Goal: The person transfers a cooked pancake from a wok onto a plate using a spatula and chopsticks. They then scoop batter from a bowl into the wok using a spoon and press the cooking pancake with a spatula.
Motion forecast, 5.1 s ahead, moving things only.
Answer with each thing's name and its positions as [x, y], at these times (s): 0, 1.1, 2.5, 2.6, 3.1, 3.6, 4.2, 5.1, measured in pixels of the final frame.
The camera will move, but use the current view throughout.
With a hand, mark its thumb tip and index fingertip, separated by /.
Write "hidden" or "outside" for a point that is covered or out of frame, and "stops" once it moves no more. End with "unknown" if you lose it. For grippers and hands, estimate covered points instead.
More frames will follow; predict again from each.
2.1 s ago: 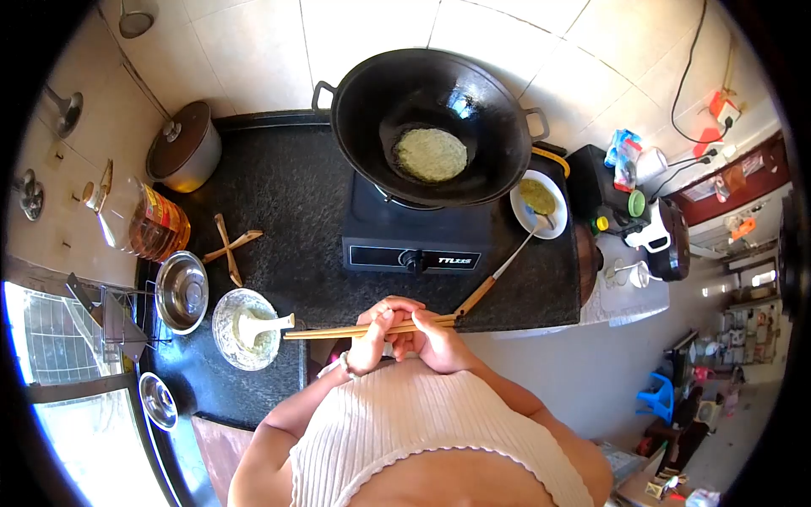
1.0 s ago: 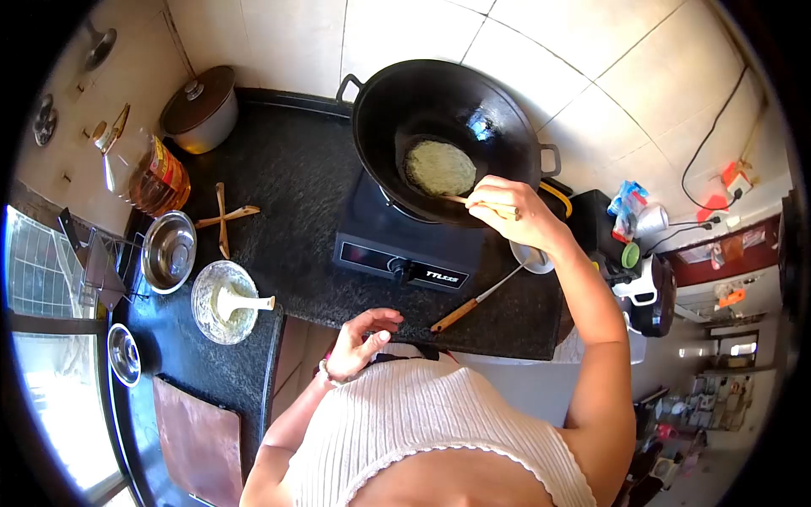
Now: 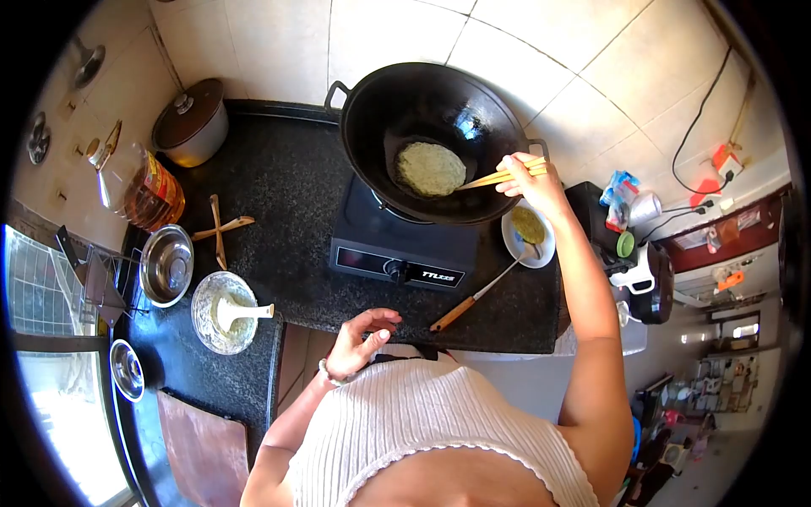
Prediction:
pair of long wooden chopsticks: [501, 176] [587, 188] [396, 277] [390, 271] [517, 234] [561, 187] [549, 192] [548, 196]
left hand: [389, 333]/[394, 316] [342, 278]/[349, 271] [422, 276]/[437, 294] [409, 264]/[427, 284] [481, 289]/[480, 264] [407, 287]/[419, 287] [339, 249]/[353, 248] [355, 256]/[367, 256]
right hand: [505, 156]/[500, 169] [616, 201]/[603, 190] [473, 336]/[475, 329] [477, 332]/[476, 324] [523, 294]/[538, 259] [569, 203]/[571, 198] [554, 213]/[554, 209] [557, 218]/[553, 208]

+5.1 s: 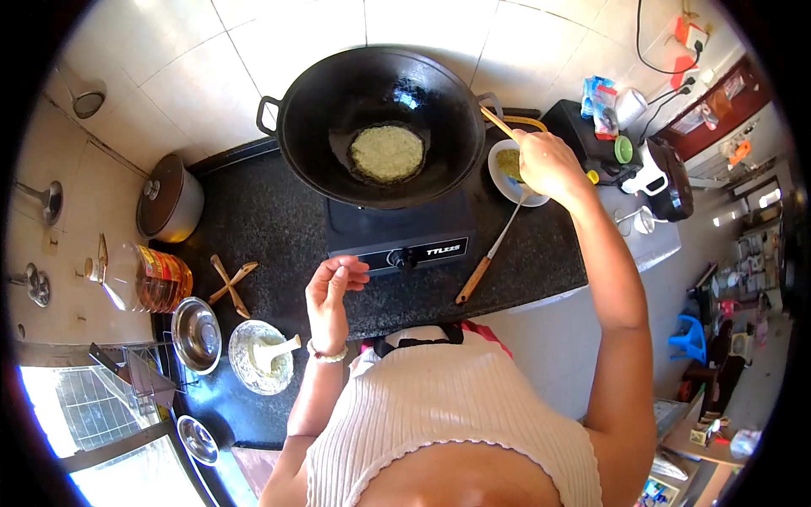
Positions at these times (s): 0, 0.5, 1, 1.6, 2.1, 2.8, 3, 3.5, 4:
pair of long wooden chopsticks: [513, 133] [515, 130] [512, 114] [511, 112] [515, 137] [535, 178] [530, 174] [515, 174] [511, 191]
right hand: [530, 152]/[523, 143] [530, 148]/[528, 145] [527, 130]/[530, 126] [530, 128]/[530, 124] [551, 207]/[546, 177] [553, 245]/[546, 219] [551, 239]/[544, 213] [541, 238]/[533, 212] [548, 250]/[526, 231]

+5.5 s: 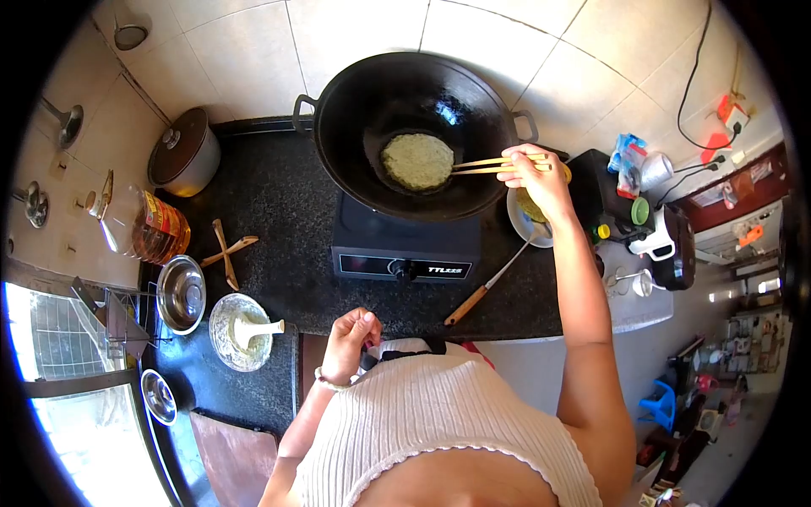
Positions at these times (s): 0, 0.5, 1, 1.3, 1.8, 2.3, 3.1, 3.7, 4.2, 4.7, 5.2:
pair of long wooden chopsticks: [499, 165] [496, 168] [519, 174] [530, 197] [548, 235] [524, 251] [453, 295] [453, 295] [453, 296] [416, 327] [405, 329]
left hand: [370, 314]/[375, 333] [376, 315]/[380, 333] [378, 316]/[380, 339] [378, 314]/[381, 343] [397, 314]/[399, 339] [410, 314]/[410, 339] [418, 316]/[415, 341] [419, 316]/[415, 341] [419, 317]/[416, 340] [409, 302]/[436, 300] [410, 309]/[430, 323]
right hand: [513, 153]/[504, 154] [509, 156]/[502, 158] [548, 166]/[535, 167] [564, 203]/[550, 198] [587, 269]/[576, 249] [589, 286]/[569, 269] [525, 279]/[508, 282] [524, 279]/[508, 282] [523, 281]/[505, 285] [461, 336]/[443, 316] [481, 302]/[481, 296]

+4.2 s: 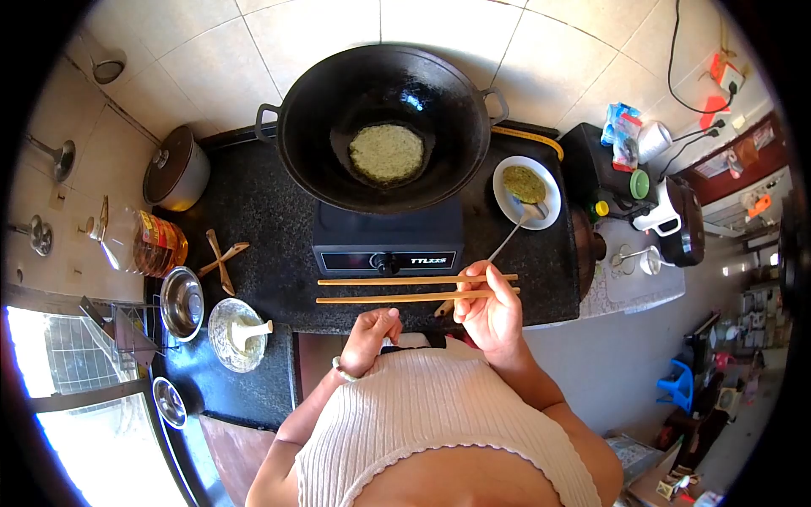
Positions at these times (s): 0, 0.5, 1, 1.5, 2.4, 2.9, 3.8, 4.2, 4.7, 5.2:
pair of long wooden chopsticks: [418, 288] [384, 321] [378, 324] [378, 323] [375, 320] [362, 323] [322, 331] [323, 327] [328, 327] [332, 328]
metal spatula with wooden handle: [490, 259] [490, 259] [493, 260] [521, 263] [515, 258] [626, 223] [496, 96] [539, 116] [506, 95] [497, 101]
left hand: [395, 311]/[394, 334] [373, 297]/[406, 293] [383, 303]/[406, 316] [385, 304]/[406, 318] [382, 300]/[403, 315] [374, 303]/[394, 316] [328, 313]/[352, 320] [329, 307]/[354, 316] [335, 308]/[359, 317] [341, 308]/[363, 318]
right hand: [495, 267]/[472, 273] [430, 329]/[412, 309] [469, 291]/[469, 285] [502, 289]/[503, 289] [498, 298]/[505, 297] [670, 293]/[649, 275] [497, 33]/[502, 57] [576, 67]/[574, 86] [543, 72]/[525, 89] [528, 88]/[515, 102]

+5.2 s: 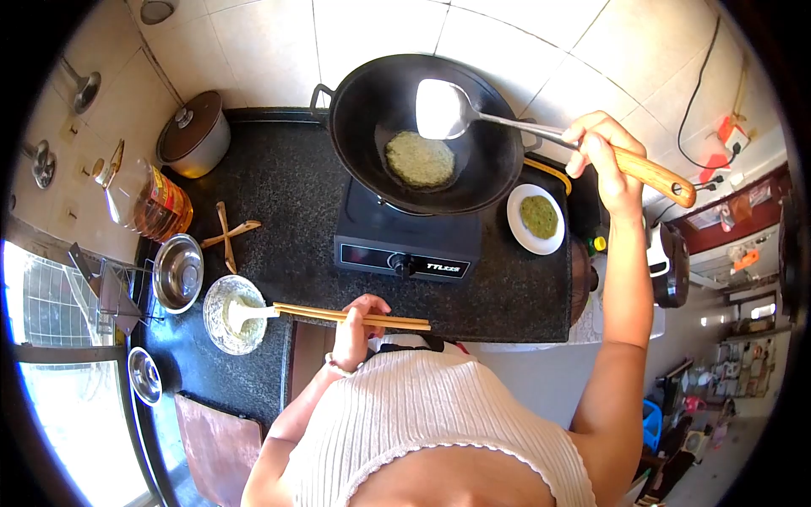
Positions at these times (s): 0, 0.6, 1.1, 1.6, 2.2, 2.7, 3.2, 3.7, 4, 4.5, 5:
metal spatula with wooden handle: [551, 134] [544, 139] [569, 168] [551, 141] [564, 149] [532, 146] [552, 164] [540, 144] [559, 162] stops
right hand: [591, 132]/[577, 140] [567, 83]/[561, 107] [623, 140]/[615, 154] [601, 134]/[584, 138] [604, 143]/[588, 149] [560, 94]/[554, 119] [608, 144]/[597, 158] [581, 140]/[564, 145] [597, 164]/[584, 166] [572, 173]/[574, 182] [574, 131]/[570, 147]

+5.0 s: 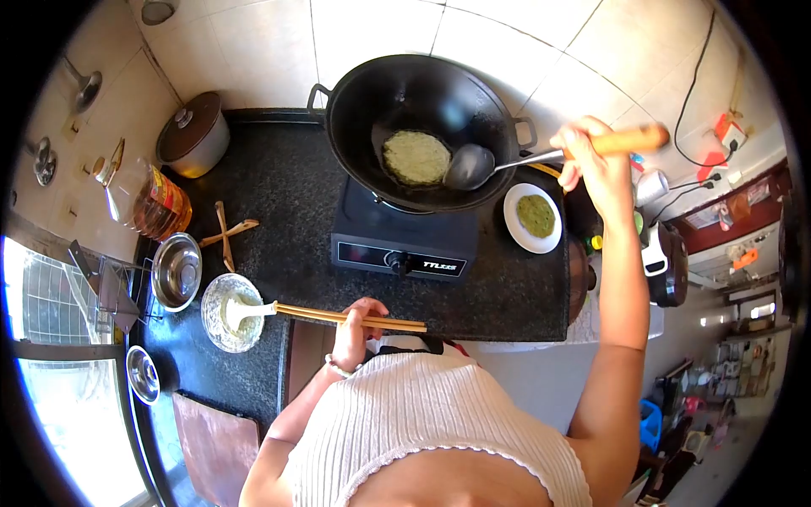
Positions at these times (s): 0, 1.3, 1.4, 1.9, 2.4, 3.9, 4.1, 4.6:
metal spatula with wooden handle: [545, 156] [559, 144] [555, 141] [533, 126] [538, 134] [528, 131] [526, 129] [530, 139]
right hand: [566, 125]/[562, 142] [593, 130]/[581, 138] [586, 132]/[576, 139] [555, 142]/[557, 147] [561, 122]/[556, 131] [559, 120]/[551, 129] [550, 126]/[547, 133] [549, 88]/[549, 113]

